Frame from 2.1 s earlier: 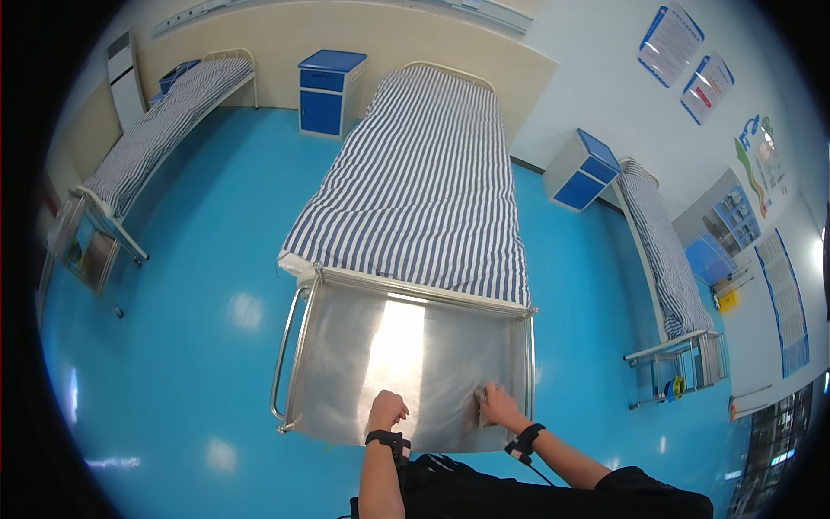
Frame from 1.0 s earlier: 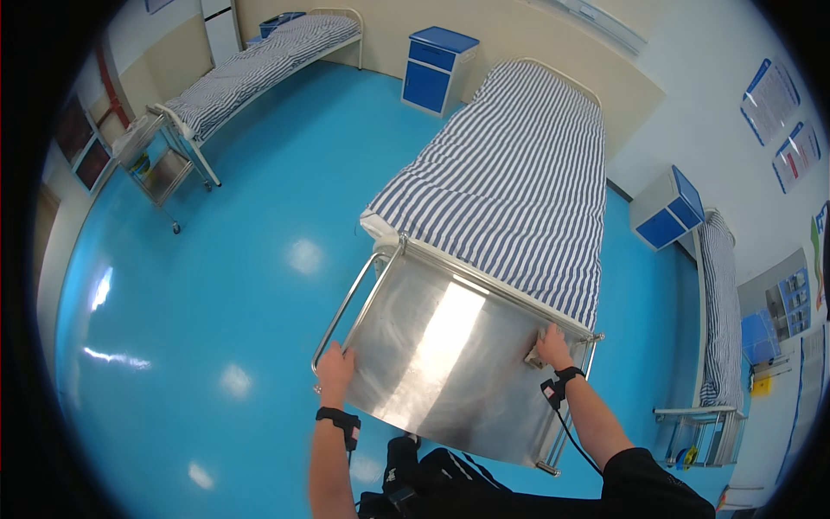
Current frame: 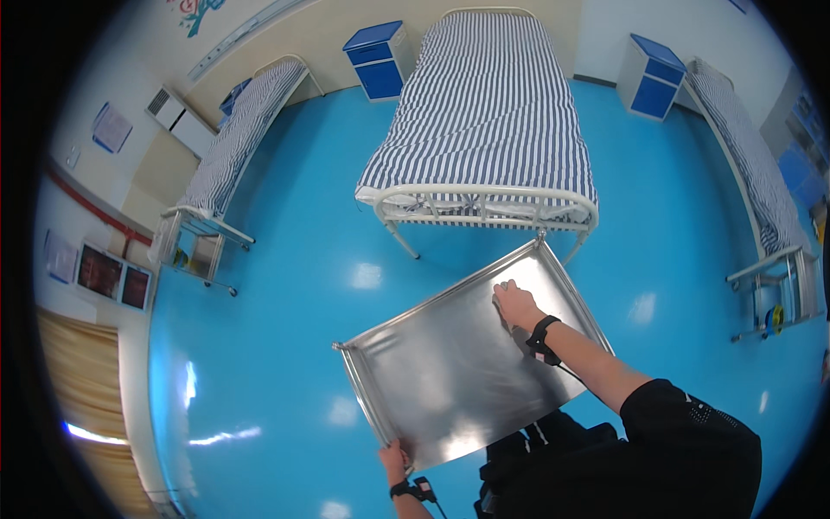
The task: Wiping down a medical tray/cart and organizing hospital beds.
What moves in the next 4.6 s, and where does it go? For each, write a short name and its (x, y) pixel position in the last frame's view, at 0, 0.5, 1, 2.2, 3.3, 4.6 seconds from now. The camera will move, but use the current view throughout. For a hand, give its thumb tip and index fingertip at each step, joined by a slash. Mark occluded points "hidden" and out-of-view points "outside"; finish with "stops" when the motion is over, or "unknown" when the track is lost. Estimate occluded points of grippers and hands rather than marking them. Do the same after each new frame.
stainless steel medical cart: (467, 357) (481, 391) (481, 399) (475, 406) (437, 380) (429, 385)
grey-brown wiping cloth: (506, 308) (500, 349) (546, 415) (486, 355) (471, 432) (419, 346)
left hand: (397, 436)/(400, 446) (423, 486)/(426, 493) (428, 487)/(432, 493) (416, 490)/(421, 498) (353, 436)/(363, 450) (353, 455)/(356, 463)
right hand: (503, 303)/(501, 289) (500, 352)/(492, 337) (542, 417)/(538, 403) (484, 349)/(486, 332) (467, 434)/(467, 417) (417, 343)/(421, 329)

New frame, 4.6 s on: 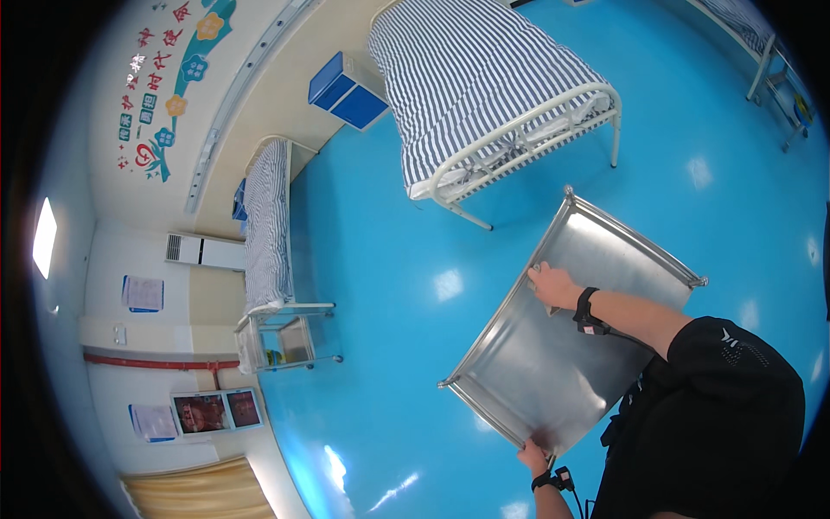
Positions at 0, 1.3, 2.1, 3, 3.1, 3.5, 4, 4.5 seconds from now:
stainless steel medical cart: (568, 327) (554, 316) (553, 319) (543, 313) (545, 311) (550, 317) (548, 312) (549, 308)
grey-brown wiping cloth: (543, 291) (576, 354) (520, 302) (578, 359) (578, 351) (540, 292) (520, 303) (566, 364)
left hand: (529, 435)/(535, 441) (515, 407)/(521, 412) (505, 415)/(508, 421) (500, 391)/(503, 395) (502, 393)/(505, 397) (508, 410)/(512, 414) (501, 405)/(505, 411) (503, 386)/(509, 392)
right hand: (540, 289)/(536, 274) (567, 353)/(565, 341) (513, 300)/(512, 284) (571, 360)/(575, 334) (566, 351)/(574, 318) (529, 286)/(543, 259) (513, 301)/(518, 272) (558, 372)/(563, 341)

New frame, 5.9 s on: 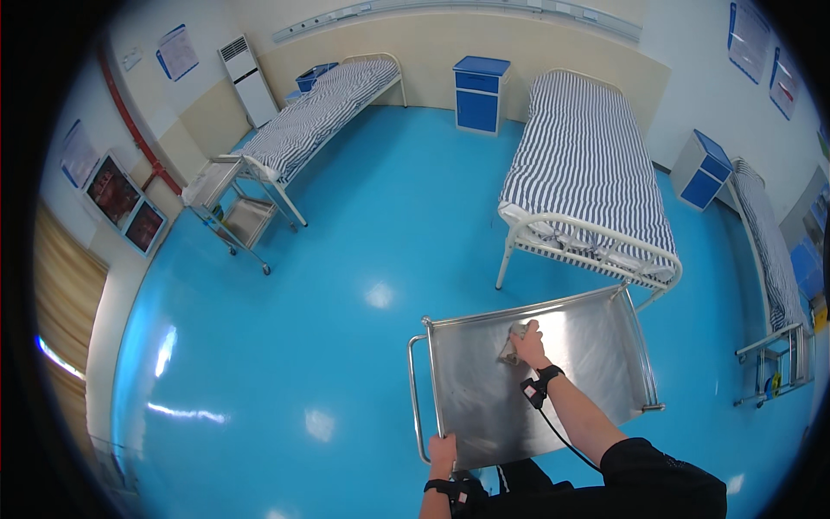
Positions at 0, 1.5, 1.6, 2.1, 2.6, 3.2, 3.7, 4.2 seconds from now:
stainless steel medical cart: (538, 375) (529, 387) (525, 388) (524, 382) (536, 384) (529, 389) (514, 385) (522, 377)
grey-brown wiping cloth: (515, 344) (498, 371) (491, 363) (485, 383) (502, 443) (478, 411) (461, 367) (486, 414)
left hand: (450, 433)/(447, 438) (443, 455)/(439, 461) (439, 460)/(436, 465) (432, 451)/(431, 457) (449, 441)/(445, 447) (441, 456)/(438, 461) (429, 462)/(425, 466) (438, 441)/(439, 446)
right hand: (511, 334)/(529, 320) (491, 359)/(506, 346) (484, 354)/(499, 341) (478, 378)/(491, 359) (494, 448)/(508, 427) (470, 405)/(483, 388) (456, 360)/(471, 344) (477, 414)/(491, 391)

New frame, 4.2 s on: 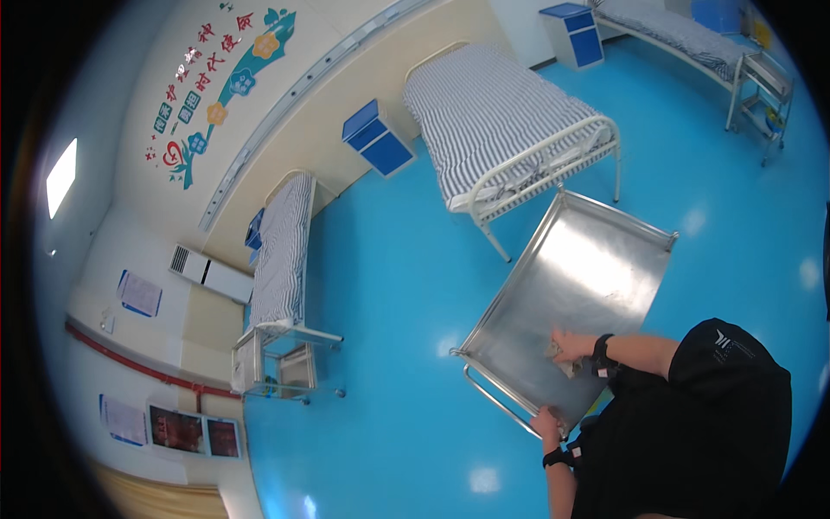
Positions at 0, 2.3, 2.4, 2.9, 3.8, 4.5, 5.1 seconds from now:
stainless steel medical cart: (571, 306) (567, 308) (566, 306) (565, 310) (555, 308) stops
grey-brown wiping cloth: (563, 354) (582, 386) (579, 391) (545, 391) (523, 365) (578, 384) (569, 390)
left hand: (548, 404)/(553, 407) (549, 391)/(552, 395) (549, 393)/(550, 397) (547, 406)/(548, 411) (541, 406)/(544, 409) (533, 391)/(537, 398) (529, 397)/(531, 402)
right hand: (554, 359)/(553, 334) (576, 391)/(571, 369) (572, 394)/(568, 373) (535, 393)/(534, 377) (512, 366)/(511, 348) (573, 389)/(570, 369) (564, 394)/(564, 376)

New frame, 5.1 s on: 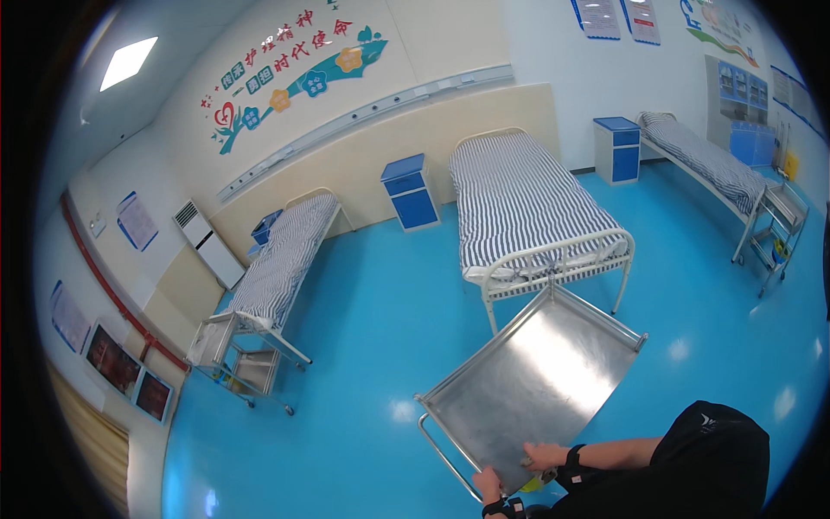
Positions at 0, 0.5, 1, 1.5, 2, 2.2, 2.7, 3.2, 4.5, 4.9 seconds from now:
stainless steel medical cart: (532, 385) (525, 394) (513, 394) (520, 393) (528, 395) (526, 395) (532, 395) (528, 394) stops
grey-brown wiping cloth: (533, 463) (512, 470) (506, 468) (519, 471) (524, 473) (524, 474) (527, 473) (525, 473) (562, 423) (563, 424)
left hand: (489, 464)/(489, 470) (465, 476)/(467, 478) (452, 481)/(451, 481) (472, 483)/(472, 481) (477, 476)/(478, 482) stops
right hand: (527, 466)/(529, 450) (505, 470)/(506, 460) (503, 472)/(499, 458) (517, 474)/(511, 457) (521, 477)/(516, 460) (521, 478)/(516, 461) (521, 476)/(518, 460) (519, 477)/(516, 460) (554, 421)/(559, 406) (555, 421)/(560, 406)

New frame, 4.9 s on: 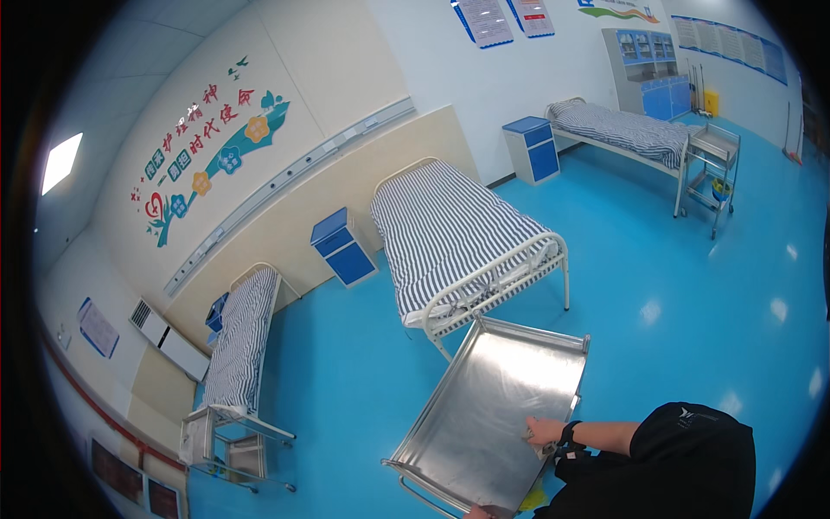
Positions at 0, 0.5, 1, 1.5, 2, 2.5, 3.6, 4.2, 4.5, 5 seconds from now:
grey-brown wiping cloth: (538, 439) (538, 439) (537, 439) (539, 439) (537, 441) (535, 442) (546, 443) (550, 447) stops
left hand: (482, 502)/(478, 504) (478, 499)/(478, 503) (478, 501)/(479, 505) (477, 503)/(479, 508) (478, 504)/(482, 508) (477, 506)/(480, 511) (487, 510)/(495, 511) (489, 514)/(496, 517) (485, 517)/outside (491, 518)/outside
right hand: (529, 439)/(530, 423) (529, 439)/(531, 424) (529, 440)/(530, 424) (530, 440)/(533, 424) (530, 441)/(531, 425) (529, 442)/(530, 426) (538, 444)/(541, 426) (542, 448)/(544, 430) stops

